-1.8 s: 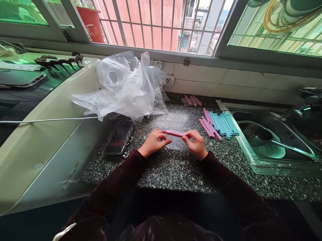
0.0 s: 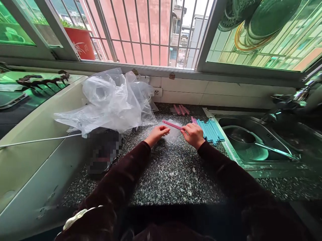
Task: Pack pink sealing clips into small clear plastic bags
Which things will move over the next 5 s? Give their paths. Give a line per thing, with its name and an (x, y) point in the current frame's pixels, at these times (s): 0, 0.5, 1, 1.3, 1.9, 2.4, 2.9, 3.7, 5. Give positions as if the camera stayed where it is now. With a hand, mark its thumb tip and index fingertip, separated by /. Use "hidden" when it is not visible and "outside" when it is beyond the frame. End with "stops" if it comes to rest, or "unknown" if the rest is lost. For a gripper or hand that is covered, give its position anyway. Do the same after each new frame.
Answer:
pink sealing clip: (173, 125) (183, 109) (183, 109) (183, 110) hidden hidden hidden hidden (182, 111)
small clear plastic bag: hidden hidden hidden hidden hidden hidden (127, 110) (145, 105) (174, 166)
left hand: (172, 128)/(169, 131) (179, 120)/(175, 111) (181, 119)/(178, 112) (181, 120)/(178, 113) (174, 134)/(174, 128) (126, 124)/(124, 117) (113, 117)/(110, 111) (126, 129)/(126, 114) (146, 177)/(153, 171)
right hand: (181, 130)/(182, 130) (186, 114)/(188, 115) (185, 113)/(188, 114) (184, 114)/(187, 115) (178, 103)/(179, 104) (127, 101)/(126, 103) (129, 97)/(130, 100) (180, 126)/(179, 128) (198, 175)/(198, 174)

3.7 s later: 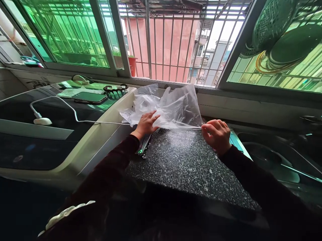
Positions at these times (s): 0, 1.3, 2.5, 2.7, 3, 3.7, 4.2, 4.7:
small clear plastic bag: (179, 109) (193, 163) (187, 154) (186, 156) (186, 155) (186, 157) (185, 159) (180, 156)
left hand: (158, 126)/(160, 116) (169, 167)/(174, 164) (182, 183)/(183, 169) (190, 189)/(191, 172) (189, 192)/(190, 175) (207, 179)/(205, 183) (200, 177)/(202, 179) (168, 153)/(167, 155)
right hand: (203, 127)/(202, 129) (215, 174)/(215, 174) (190, 138)/(192, 138) (194, 143)/(197, 141) (205, 142)/(207, 143) (218, 151)/(215, 151) (214, 154)/(214, 155) (185, 140)/(186, 141)

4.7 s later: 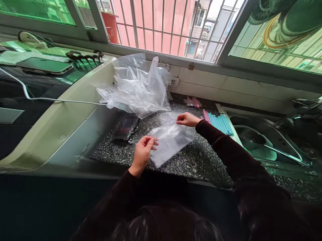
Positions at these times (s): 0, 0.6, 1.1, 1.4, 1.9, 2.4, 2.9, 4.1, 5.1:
small clear plastic bag: (170, 141) (166, 143) (164, 141) (162, 140) (162, 141) (164, 142) (168, 144) (183, 153) (182, 141)
left hand: (155, 138)/(155, 140) (150, 146)/(148, 138) (175, 164)/(176, 153) (176, 166)/(176, 154) (178, 167)/(178, 153) (161, 165)/(161, 164) (176, 173)/(175, 166) (165, 151)/(169, 155) (170, 139)/(169, 133)
right hand: (176, 123)/(178, 124) (170, 123)/(170, 122) (187, 137)/(187, 139) (181, 141)/(182, 141) (179, 141)/(181, 142) (184, 142)/(186, 144) (178, 159)/(178, 161) (197, 152)/(194, 152) (196, 151)/(199, 153)

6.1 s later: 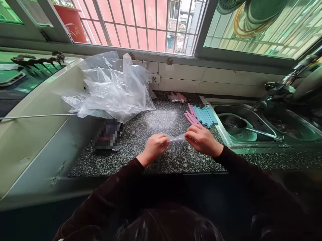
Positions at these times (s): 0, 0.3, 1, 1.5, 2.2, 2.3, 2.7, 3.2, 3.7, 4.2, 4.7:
small clear plastic bag: (177, 139) (171, 139) (162, 155) (159, 145) (158, 143) (161, 138) (162, 141) (157, 141) (158, 145) stops
pink sealing clip: (190, 120) (190, 120) (190, 120) (190, 120) (190, 120) (190, 120) (190, 120) (190, 120) (189, 119) (185, 120) (175, 120)
left hand: (170, 141)/(170, 143) (164, 142)/(162, 149) (165, 135)/(165, 139) (157, 125)/(156, 129) (159, 129)/(158, 134) (162, 135)/(158, 143) (162, 136)/(162, 136) (156, 127)/(155, 132) (158, 130)/(155, 133) stops
right hand: (185, 138)/(186, 139) (176, 137)/(179, 134) (165, 139)/(168, 142) (171, 134)/(173, 137) (167, 129)/(168, 132) (168, 126)/(170, 128) (168, 127)/(170, 130) (191, 121)/(191, 122) (191, 123)/(194, 124) (189, 124)/(191, 125) (180, 125)/(182, 127)

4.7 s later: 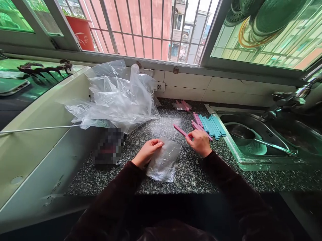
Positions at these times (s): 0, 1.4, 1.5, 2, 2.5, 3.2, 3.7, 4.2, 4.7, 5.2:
pink sealing clip: (181, 131) (167, 144) (168, 145) (167, 143) (167, 144) (166, 143) (166, 143) (166, 142) (166, 142) (172, 141)
left hand: (165, 144)/(162, 146) (166, 142)/(164, 146) (166, 143)/(164, 146) (168, 146)/(168, 146) (160, 138)/(162, 145) stops
right hand: (186, 136)/(189, 138) (172, 149)/(175, 146) (171, 149)/(174, 146) (172, 148)/(174, 148) (173, 148)/(174, 147) (174, 146)/(172, 144) (174, 146)/(171, 144) (175, 145)/(172, 143) (175, 144)/(172, 142) (178, 141)/(176, 140)

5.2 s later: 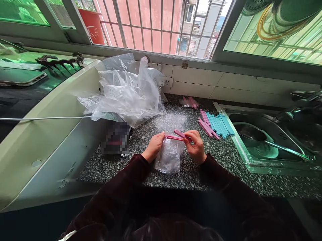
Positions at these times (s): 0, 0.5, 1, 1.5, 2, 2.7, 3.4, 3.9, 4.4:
small clear plastic bag: (169, 155) (168, 153) (167, 152) (166, 151) (165, 150) (164, 150) (164, 152) (167, 151) (167, 149)
pink sealing clip: (178, 137) (182, 137) (185, 138) (185, 137) (184, 136) (184, 136) (185, 139) (194, 131) (185, 139)
left hand: (168, 132)/(170, 138) (166, 130)/(168, 136) (163, 129)/(165, 135) (161, 127)/(164, 133) (158, 126)/(161, 132) (158, 127)/(160, 133) (161, 128)/(163, 135) (164, 136)/(163, 135) (166, 136)/(164, 133)
right hand: (184, 138)/(182, 136) (189, 136)/(187, 135) (190, 137)/(189, 135) (191, 137)/(190, 134) (193, 137)/(191, 133) (192, 138)/(191, 135) (183, 141)/(183, 140) (193, 132)/(193, 131) (183, 140)/(184, 139)

